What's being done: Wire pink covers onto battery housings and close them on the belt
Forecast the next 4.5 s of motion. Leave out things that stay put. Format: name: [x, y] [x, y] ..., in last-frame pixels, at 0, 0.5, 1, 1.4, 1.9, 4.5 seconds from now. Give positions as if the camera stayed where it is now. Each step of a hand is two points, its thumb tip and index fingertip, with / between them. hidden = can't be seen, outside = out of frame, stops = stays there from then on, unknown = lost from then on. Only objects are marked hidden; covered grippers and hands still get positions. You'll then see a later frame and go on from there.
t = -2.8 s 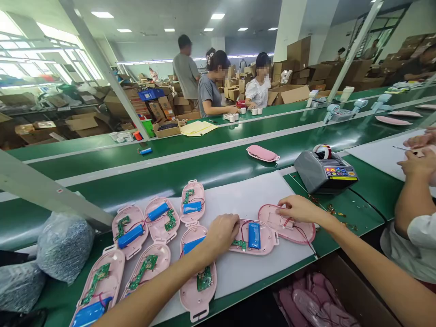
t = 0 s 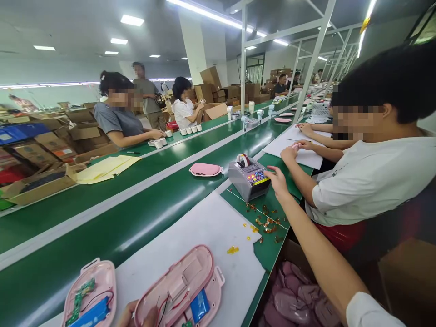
pink housing with blue battery: [91, 298] [91, 298] [91, 298] [91, 298] [91, 298] outside
pink oval cover with wires: hidden hidden [172, 299] [165, 325] [175, 313] [172, 211]
right hand: [265, 173]/[267, 170] [272, 178]/[271, 182] [267, 193]/[269, 195] [161, 312]/[166, 316] [171, 299]/[176, 286] [222, 263]/[209, 251]

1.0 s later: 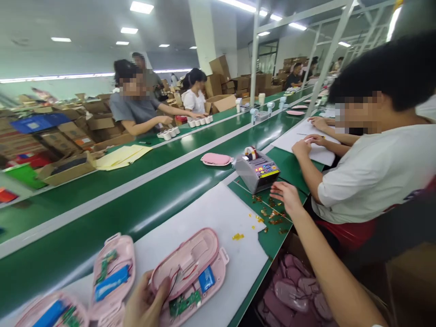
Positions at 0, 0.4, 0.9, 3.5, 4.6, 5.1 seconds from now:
pink oval cover with wires: [185, 263] [180, 282] [188, 276] [185, 193] stops
pink oval cover with wires: hidden hidden hidden [264, 265] outside outside
left hand: [179, 271]/[170, 279] [177, 281]/[181, 269] [176, 287]/[179, 279] outside outside outside
right hand: [276, 183]/[278, 185] [177, 272]/[180, 276] [184, 265]/[188, 255] [229, 241]/[218, 230] outside [153, 294]/[147, 300]

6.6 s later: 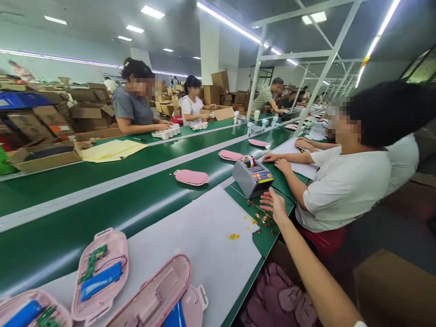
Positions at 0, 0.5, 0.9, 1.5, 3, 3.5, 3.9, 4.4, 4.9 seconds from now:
pink housing with blue battery: [101, 274] [101, 274] [101, 274] [101, 274] hidden hidden hidden outside outside
pink oval cover with wires: [160, 312] [161, 305] [158, 319] [167, 303] [192, 187] stops
pink oval cover with wires: hidden hidden hidden hidden hidden hidden [316, 283] [171, 309] outside
right hand: [271, 187]/[267, 195] [271, 199]/[274, 202] outside outside/[127, 319] unknown

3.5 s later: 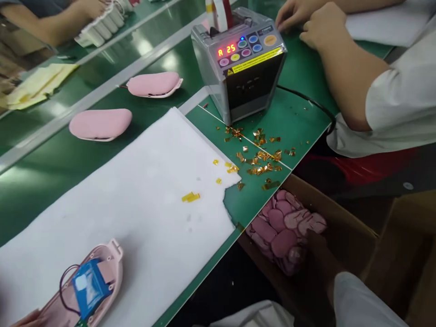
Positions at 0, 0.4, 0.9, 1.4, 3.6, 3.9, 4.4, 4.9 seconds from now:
pink oval cover with wires: hidden [316, 234] hidden outside outside outside outside outside

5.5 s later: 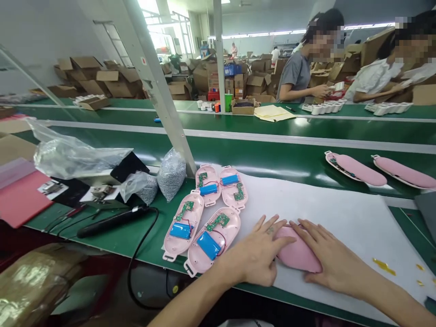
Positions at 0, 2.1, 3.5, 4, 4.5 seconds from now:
pink housing with blue battery: [294, 254] [295, 158] stops
pink housing with blue battery: [213, 240] [277, 247] [270, 240] stops
pink oval cover with wires: [297, 248] [296, 154] stops
pink oval cover with wires: hidden [364, 267] [267, 228] [271, 216] [275, 204]
left hand: [274, 265]/[297, 239] [277, 224]/[274, 228] [264, 227]/[260, 225] unknown
right hand: [309, 275]/[295, 231] [390, 267]/[373, 254] unknown

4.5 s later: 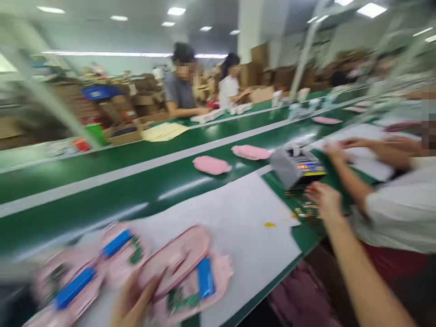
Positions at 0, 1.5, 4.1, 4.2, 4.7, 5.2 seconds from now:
pink housing with blue battery: [194, 289] [193, 326] [196, 186] stops
pink housing with blue battery: [123, 250] [123, 250] [189, 272] [190, 278] [184, 291] [186, 287]
pink oval cover with wires: [175, 262] outside [195, 181] stops
pink oval cover with wires: hidden hidden hidden [235, 237] [228, 251] [241, 251]
left hand: [184, 262]/[180, 248] outside/[156, 281] [170, 284]/[182, 284] [163, 296]/[179, 287] [160, 297]/[166, 298] [169, 305]/[173, 303]
right hand: [316, 185]/[316, 189] outside/[192, 296] unknown

